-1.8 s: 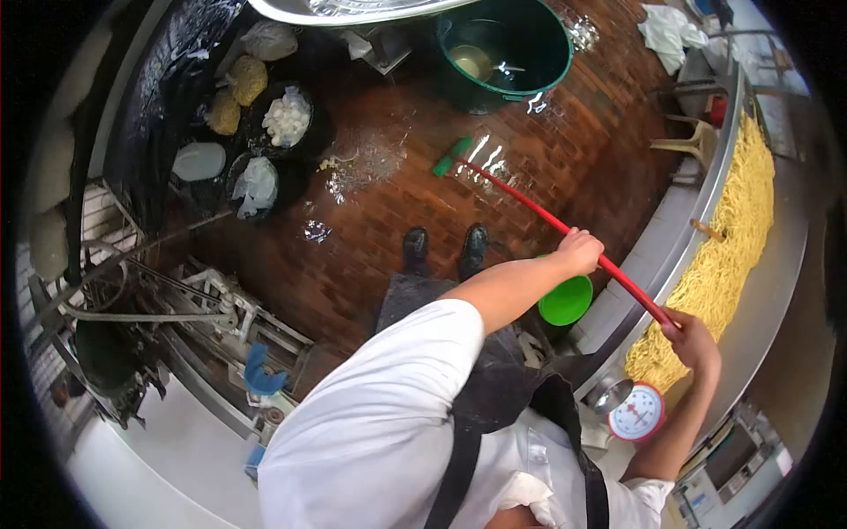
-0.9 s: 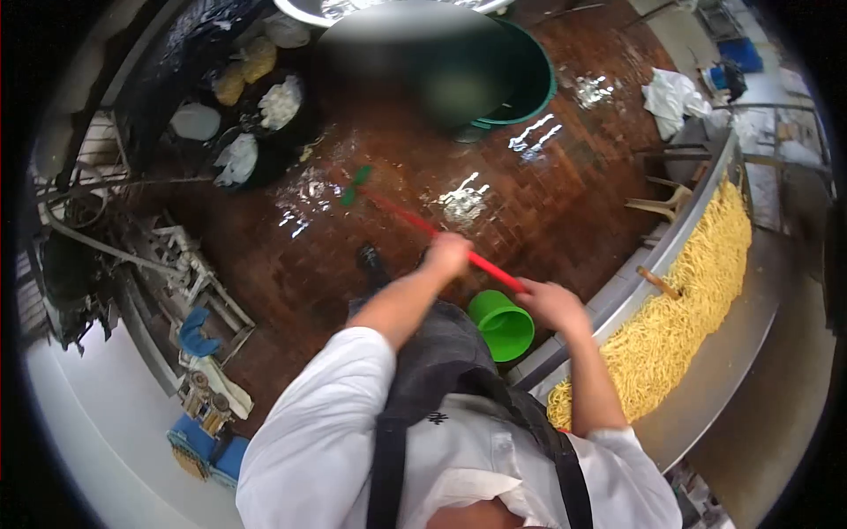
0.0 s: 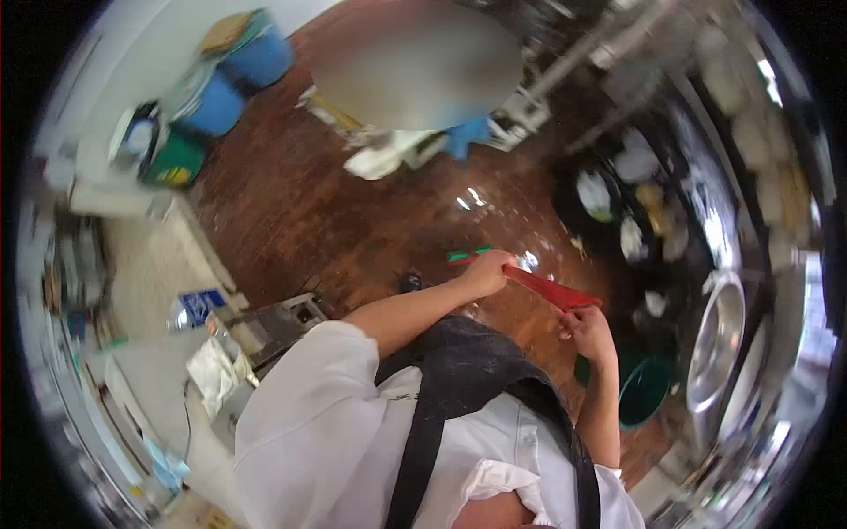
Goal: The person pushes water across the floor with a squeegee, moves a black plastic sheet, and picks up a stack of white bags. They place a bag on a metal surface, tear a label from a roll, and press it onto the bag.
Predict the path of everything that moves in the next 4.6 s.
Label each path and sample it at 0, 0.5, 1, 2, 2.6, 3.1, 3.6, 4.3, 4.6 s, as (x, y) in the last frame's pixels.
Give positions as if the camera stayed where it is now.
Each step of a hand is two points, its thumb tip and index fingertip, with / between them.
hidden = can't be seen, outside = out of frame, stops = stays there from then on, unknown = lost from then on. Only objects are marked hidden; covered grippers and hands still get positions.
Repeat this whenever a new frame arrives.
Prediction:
red-handled squeegee with green head: (520, 276) (300, 182) (197, 151) outside outside (237, 2) stops
left hand: (506, 272)/(504, 271) (279, 173)/(277, 174) (195, 125)/(193, 125) outside outside outside (266, 1)/(267, 2) (250, 109)/(274, 107) (254, 186)/(271, 199)
right hand: (561, 312)/(561, 321) (390, 159)/(392, 156) (220, 65)/(224, 64) outside outside outside (204, 24)/(211, 26) (159, 143)/(165, 152) (162, 215)/(167, 225)

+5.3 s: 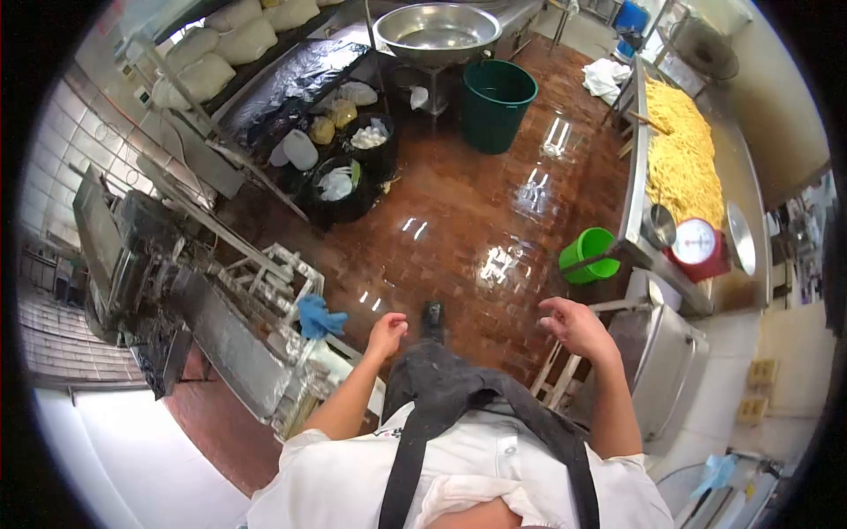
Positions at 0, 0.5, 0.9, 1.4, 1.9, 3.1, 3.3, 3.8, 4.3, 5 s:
black plastic sheet: (294, 87) (294, 87) (294, 87) (294, 87) (294, 87) (294, 87) (294, 87) (294, 87) (294, 87) (320, 103)
small pale noodle scraps: hidden hidden hidden (380, 47) (380, 47) (380, 47) (385, 49) (362, 71) hidden hidden
left hand: (409, 323)/(407, 315) (453, 155)/(453, 152) (383, 158)/(382, 158) (285, 144)/(288, 148) (271, 146)/(277, 151) (267, 154)/(266, 163) (268, 156)/(266, 169) (267, 150)/(267, 156) (264, 144)/(263, 148) (294, 175)/(298, 186)
right hand: (546, 323)/(548, 307) (556, 202)/(556, 196) (491, 82)/(487, 82) (383, 61)/(383, 62) (359, 56)/(364, 63) (364, 62)/(364, 59) (379, 53)/(382, 45) (365, 72)/(363, 69) (354, 59)/(355, 67) (382, 67)/(384, 68)

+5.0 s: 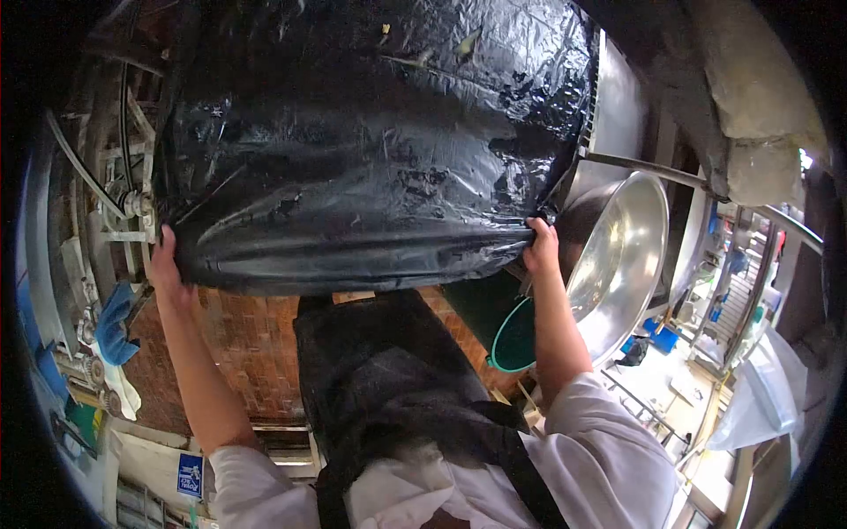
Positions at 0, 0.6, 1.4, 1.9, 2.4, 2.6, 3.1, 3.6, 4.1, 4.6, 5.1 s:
black plastic sheet: (377, 139) (338, 138) (364, 197) (370, 363) outside outside outside (426, 517) outside (473, 503) (466, 524)
left hand: (168, 226)/(173, 221) (190, 261)/(187, 257) (196, 328)/(186, 307) (477, 386)/(475, 339) unknown
right hand: (530, 218)/(530, 217) (532, 215)/(535, 210) (576, 281)/(579, 264) (439, 524)/outside (437, 428)/(499, 363) (438, 494)/(469, 455) (510, 486)/(574, 453) (597, 438)/(613, 430) (655, 460)/(672, 456) (605, 437)/(608, 421) (635, 433)/(645, 426)

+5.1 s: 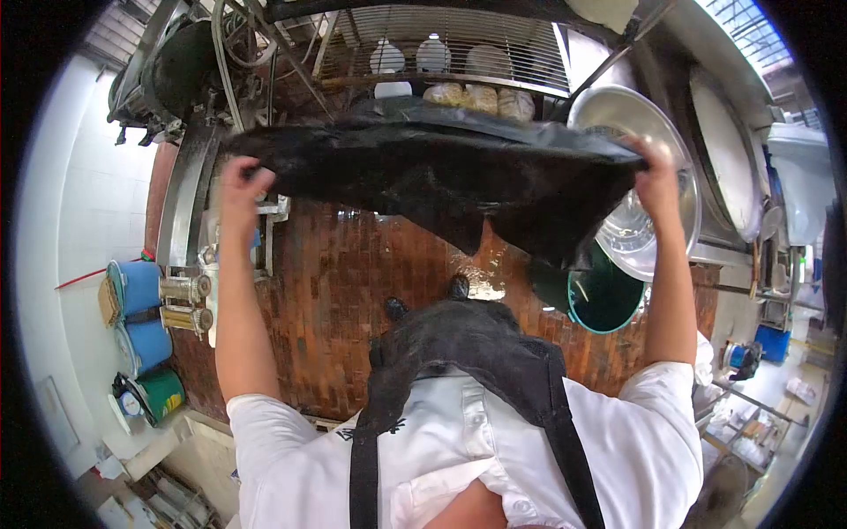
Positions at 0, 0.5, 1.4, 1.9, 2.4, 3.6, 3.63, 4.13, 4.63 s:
black plastic sheet: (443, 169) (423, 218) (479, 42) (431, 49) (431, 54) hidden hidden (440, 11) (438, 28)
left hand: (280, 187)/(270, 172) (279, 225)/(271, 215) (237, 107)/(233, 102) (325, 75)/(315, 71) (369, 66)/(366, 67) unknown
right hand: (635, 173)/(623, 147) (596, 200)/(590, 189) (665, 144)/(652, 115) (563, 98)/(557, 81) (519, 62)/(514, 57) unknown

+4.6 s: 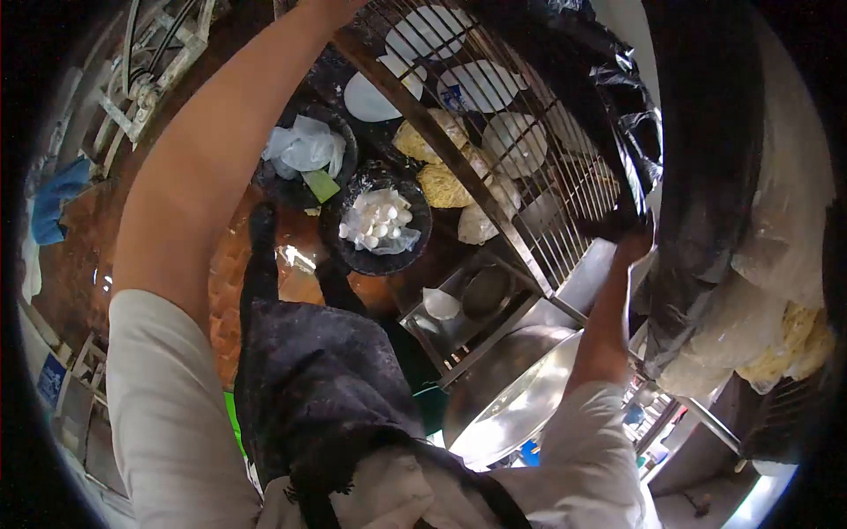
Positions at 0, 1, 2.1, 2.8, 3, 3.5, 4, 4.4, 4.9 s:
black plastic sheet: (554, 104) (485, 136) hidden (477, 115) (490, 107) (486, 110) (488, 104) (482, 104) (473, 90)

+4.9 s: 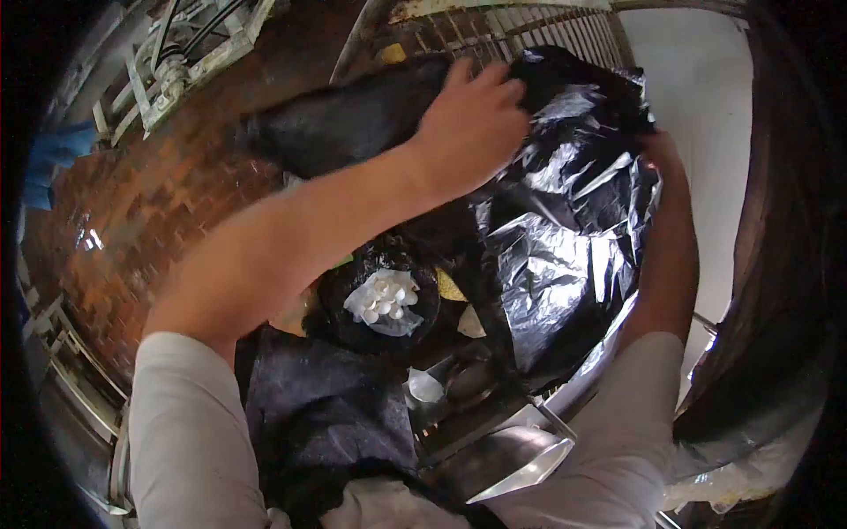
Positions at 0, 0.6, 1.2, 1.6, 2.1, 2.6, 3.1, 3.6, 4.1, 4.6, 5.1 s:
black plastic sheet: (529, 205) (529, 196) (529, 193) (546, 220) (539, 216) (537, 222) (537, 206) (516, 215) (506, 237) (537, 234) (546, 237)
left hand: (516, 133)/(519, 115) (512, 152)/(527, 104) (536, 84)/(542, 34) (533, 121)/(528, 69) (487, 111)/(480, 56) (404, 97)/(403, 46) (373, 53)/(365, 58) (343, 64)/(338, 64) (317, 76)/(317, 72) (351, 62)/(363, 65) (419, 25)/(421, 29)
right hand: (639, 138)/(640, 137) (632, 218)/(663, 215) (615, 286)/(634, 282) (631, 295)/(648, 293) (582, 350)/(594, 349) (540, 381)/(554, 378) (529, 399)/(512, 393) (517, 410)/(510, 402) (498, 405)/(493, 406) (541, 404)/(541, 383) (551, 398)/(547, 374)

